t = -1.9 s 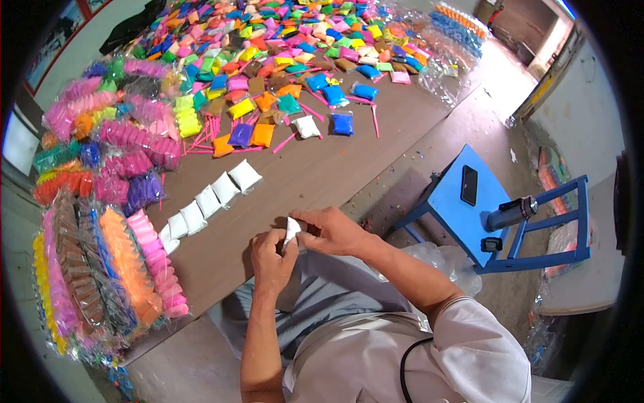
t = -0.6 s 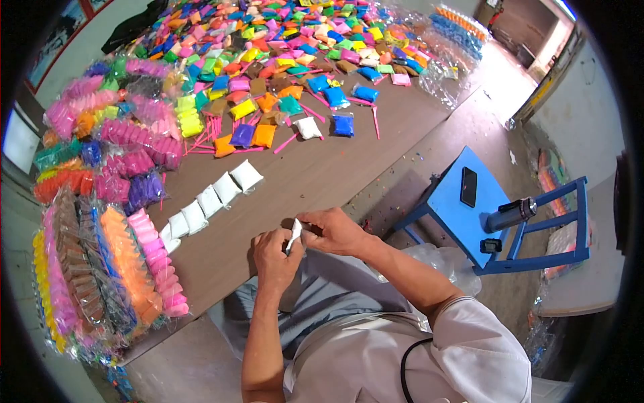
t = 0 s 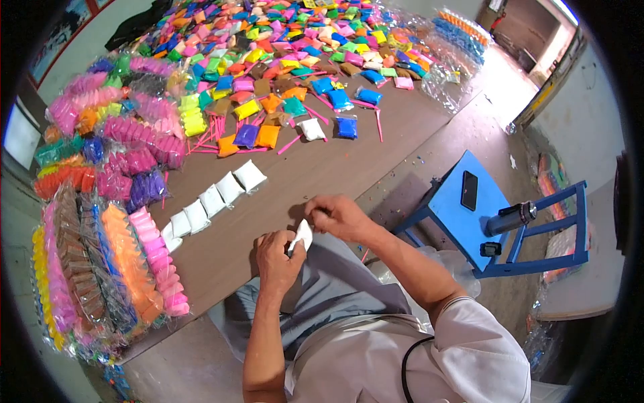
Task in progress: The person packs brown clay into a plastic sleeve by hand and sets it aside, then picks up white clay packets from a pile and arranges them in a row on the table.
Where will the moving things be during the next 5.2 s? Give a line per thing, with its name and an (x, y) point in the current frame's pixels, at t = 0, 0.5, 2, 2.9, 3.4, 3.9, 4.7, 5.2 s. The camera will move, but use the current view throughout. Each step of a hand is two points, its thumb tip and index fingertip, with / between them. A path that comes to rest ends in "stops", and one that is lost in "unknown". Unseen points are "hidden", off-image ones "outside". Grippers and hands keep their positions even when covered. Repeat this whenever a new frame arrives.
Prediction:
white clay packet: (302, 236) (303, 229) (268, 163) stops
white clay packet: (312, 129) (312, 129) (312, 129) (312, 129) (312, 129) (299, 145) (296, 233) (295, 235)
right hand: (314, 213)/(309, 216) (298, 242)/(295, 222) (295, 155)/(292, 150) (266, 151)/(264, 150) (326, 114)/(333, 115) (293, 157)/(299, 145) (297, 225)/(292, 225) (303, 235)/(304, 229)

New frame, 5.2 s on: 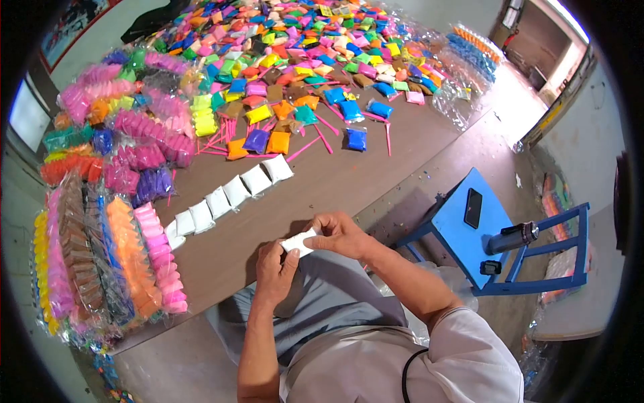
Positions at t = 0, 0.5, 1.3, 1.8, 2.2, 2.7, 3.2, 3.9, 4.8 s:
white clay packet: (299, 243) (302, 249) (295, 159) stops
white clay packet: hidden hidden hidden hidden hidden hidden hidden (298, 56) (270, 232)
left hand: (297, 250)/(291, 245) (296, 250)/(290, 252) (298, 251)/(296, 255) (299, 249)/(296, 249) (244, 251)/(242, 253) (245, 250)/(241, 254) (246, 249)/(242, 252) (249, 246)/(244, 252) (258, 235)/(269, 233)
right hand: (307, 243)/(307, 237) (307, 254)/(303, 247) (302, 158)/(304, 153) (302, 164)/(302, 162) (303, 158)/(304, 153) (306, 91)/(302, 85) (300, 64)/(299, 64) (298, 63)/(300, 59) (271, 245)/(274, 228)

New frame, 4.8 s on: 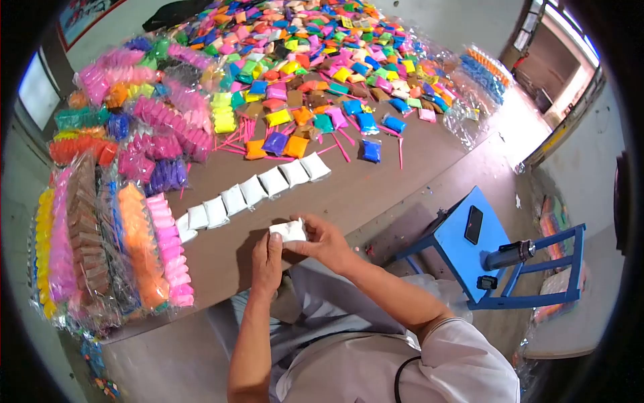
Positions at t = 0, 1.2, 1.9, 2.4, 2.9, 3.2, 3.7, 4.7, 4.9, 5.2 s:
white clay packet: (288, 232) (292, 240) (298, 245) (331, 156) (332, 160) (330, 158) (331, 157) (335, 158) stops
left hand: (276, 234)/(285, 233) (287, 239)/(285, 241) (293, 245)/(288, 244) (291, 247)/(288, 250) (295, 247)/(291, 250) (297, 246)/(292, 250) (297, 248)/(293, 252) (354, 227)/(344, 229) (359, 223)/(348, 225) (351, 228)/(344, 229)
right hand: (289, 245)/(292, 228) (294, 244)/(295, 246) (306, 245)/(293, 234) (340, 156)/(341, 147) (340, 159)/(339, 154) (337, 163)/(336, 160) (340, 166)/(336, 160) (335, 169)/(341, 171) (333, 169)/(337, 167) (284, 82)/(284, 79)

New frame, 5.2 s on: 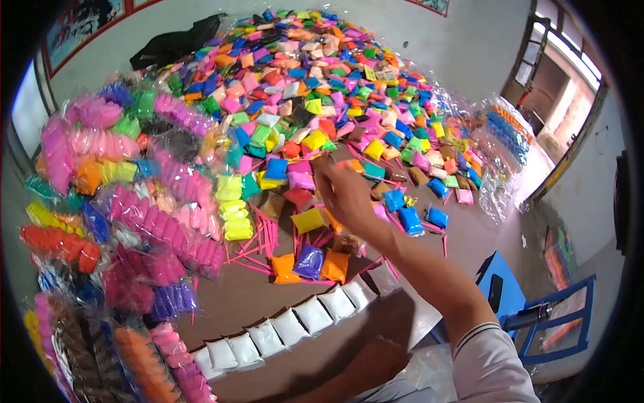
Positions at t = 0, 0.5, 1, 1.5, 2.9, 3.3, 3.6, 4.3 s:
white clay packet: (275, 140) (281, 138) (288, 136) (382, 334) (337, 380) (333, 384) (338, 387) (341, 391)
left hand: (404, 360)/(397, 360) (403, 364)/(394, 362) (406, 356)/(399, 356) (335, 373)/(338, 370) (334, 392)/(330, 387) (333, 394)/(329, 390) stops
right hand: (323, 181)/(324, 177) (279, 141)/(279, 135) (296, 149)/(298, 136) (384, 335)/(373, 324) (340, 388)/(337, 388) (341, 390)/(336, 390) (342, 395)/(338, 391) (360, 378)/(349, 387)

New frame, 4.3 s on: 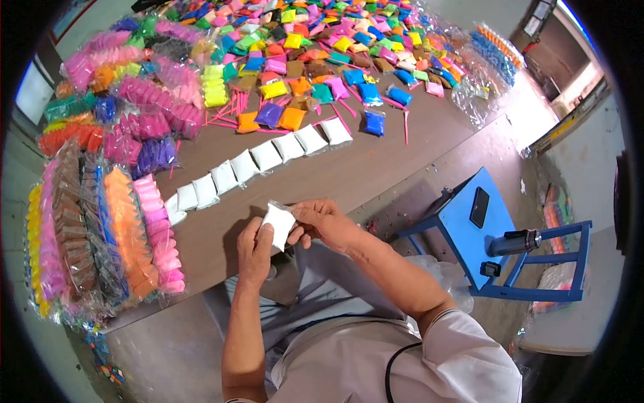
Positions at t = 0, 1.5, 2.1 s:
white clay packet: (278, 225) (280, 232) (333, 160)
right hand: (295, 207)/(286, 221) (283, 229)/(284, 225) (343, 164)/(343, 154)

